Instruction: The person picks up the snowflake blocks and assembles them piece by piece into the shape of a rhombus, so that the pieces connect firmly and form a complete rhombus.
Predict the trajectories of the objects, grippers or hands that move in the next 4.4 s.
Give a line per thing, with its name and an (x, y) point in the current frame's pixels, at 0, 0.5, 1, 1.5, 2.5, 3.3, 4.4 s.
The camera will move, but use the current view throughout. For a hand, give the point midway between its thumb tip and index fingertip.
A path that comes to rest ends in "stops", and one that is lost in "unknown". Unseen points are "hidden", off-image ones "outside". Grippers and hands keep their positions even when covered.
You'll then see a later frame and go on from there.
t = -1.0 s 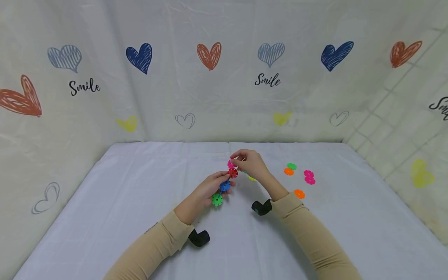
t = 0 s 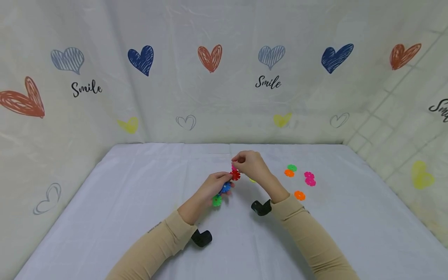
pink snowflake block: (233, 167) (234, 170) (236, 170) (237, 171) (238, 179) (238, 173) (228, 171)
right hand: (237, 164) (237, 165) (242, 166) (241, 166) (246, 178) (245, 172) (260, 178)

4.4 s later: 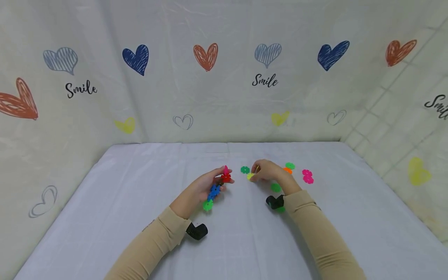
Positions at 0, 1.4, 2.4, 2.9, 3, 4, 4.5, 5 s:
yellow snowflake block: (251, 177) (233, 163) (231, 167) (231, 166) (231, 166) (227, 167) (223, 166) (222, 166)
right hand: (258, 177) (239, 160) (236, 163) (237, 163) (237, 163) (246, 160) (279, 160) (309, 173)

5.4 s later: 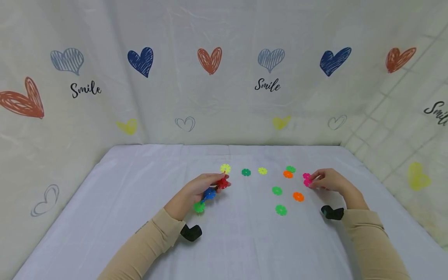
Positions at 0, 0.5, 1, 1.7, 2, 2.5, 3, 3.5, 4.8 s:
multicolored snowflake block chain: (210, 194) (210, 194) (211, 195) (210, 195) (210, 196) (211, 197) (214, 199) (216, 201) (215, 206)
pink snowflake block: (225, 177) (225, 177) (225, 177) (223, 178) (223, 178) (225, 181) hidden hidden (233, 189)
yellow snowflake block: (225, 169) (226, 170) (226, 170) (224, 170) (224, 171) (228, 173) (233, 175) (237, 178) (239, 183)
pink snowflake block: (308, 182) (308, 183) (309, 183) (295, 162) (283, 156) (258, 154) (242, 166) (242, 170) (242, 175)
left hand: (232, 178) (233, 179) (233, 179) (229, 175) (228, 174) (232, 174) (238, 176) (241, 179) (244, 186)
right hand: (318, 184) (318, 184) (319, 185) (303, 159) (290, 153) (266, 152) (249, 163) (248, 168) (249, 174)

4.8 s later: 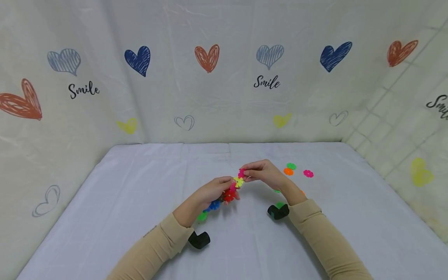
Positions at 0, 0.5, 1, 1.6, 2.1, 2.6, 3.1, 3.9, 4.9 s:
multicolored snowflake block chain: (215, 205) (215, 201) (218, 196) (219, 179) (219, 169) (226, 168) (223, 166) (224, 168) (230, 174)
pink snowflake block: (233, 187) (233, 185) (238, 182) (240, 173) (242, 167) (248, 166) (244, 165) (245, 165) (252, 176)
yellow snowflake block: (239, 182) (239, 179) (243, 176) (246, 167) (248, 165) (253, 163) (250, 161) (251, 161) (258, 174)
pink snowflake block: (242, 173) (243, 171) (247, 169) (253, 163) (255, 161) (260, 160) (256, 159) (256, 158) (264, 172)
light green snowflake block: (277, 188) (277, 188) (277, 188) (277, 188) (277, 188) (277, 188) (277, 188) (277, 186) (263, 164)
left hand: (244, 184) (243, 181) (241, 184) (228, 171) (216, 167) (221, 165) (217, 164) (217, 168) (222, 172)
right hand: (249, 172) (249, 171) (254, 169) (259, 164) (262, 163) (266, 160) (279, 172) (285, 188) (271, 164)

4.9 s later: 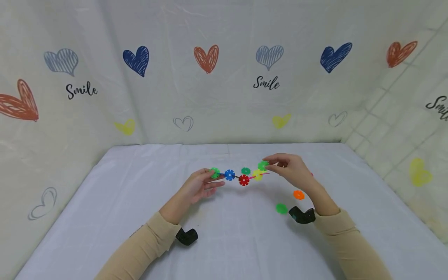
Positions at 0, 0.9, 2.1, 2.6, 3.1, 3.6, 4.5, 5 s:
multicolored snowflake block chain: (230, 175) (234, 181) (237, 184) (238, 185) (236, 185) (229, 185) (222, 180) (222, 181)
pink snowflake block: (251, 177) (255, 190) hidden (260, 194) (258, 195) (250, 194) (245, 186) (244, 186)
yellow snowflake block: (258, 175) (262, 192) (266, 197) (268, 197) (266, 195) (258, 193) (252, 185) (251, 185)
pink snowflake block: (264, 173) hidden hidden hidden (274, 195) (266, 194) (260, 185) (259, 184)
light green snowflake block: (263, 166) (231, 170) (228, 175) (228, 176) (228, 177) (221, 176) (214, 172) (213, 172)
light green snowflake block: (281, 208) (281, 208) (281, 208) (281, 208) (281, 208) (281, 208) (280, 209) (280, 197)
left hand: (221, 173) (226, 176) (229, 178) (230, 180) (228, 180) (221, 179) (214, 175) (213, 177)
right hand: (271, 165) (241, 171) (240, 176) (240, 177) (256, 171) (280, 185) (288, 210) (289, 195)

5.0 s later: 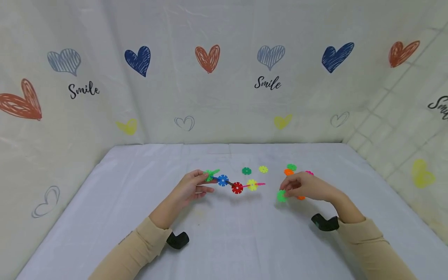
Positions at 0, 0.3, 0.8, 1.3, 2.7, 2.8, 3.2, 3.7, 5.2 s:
multicolored snowflake block chain: (223, 180) (223, 181) (225, 181) (232, 184) (235, 190) (235, 189) (236, 188) (233, 186) (223, 186)
pink snowflake block: (245, 186) (245, 186) (247, 185) (254, 190) (257, 198) (258, 197) (258, 191) (255, 183) (246, 182)
yellow snowflake block: (252, 184) (252, 185) (254, 184) (261, 189) (264, 198) (265, 196) (263, 188) (261, 179) (251, 178)
pink snowflake block: (260, 184) (260, 183) (262, 182) hidden hidden hidden hidden hidden (257, 174)
light green snowflake block: (214, 172) (214, 173) (216, 173) (223, 175) (226, 181) (226, 181) (226, 183) (223, 183) (212, 183)
light green snowflake block: (281, 196) (272, 179) (247, 168) (236, 170) (233, 178) (233, 178) (232, 176) (227, 175) (216, 175)
left hand: (214, 177) (214, 178) (216, 178) (222, 180) (231, 182) (232, 182) (233, 181) (231, 180) (221, 178)
right hand: (290, 194) (281, 179) (258, 168) (245, 168) (240, 174) (240, 174) (239, 174) (250, 167) (306, 198)

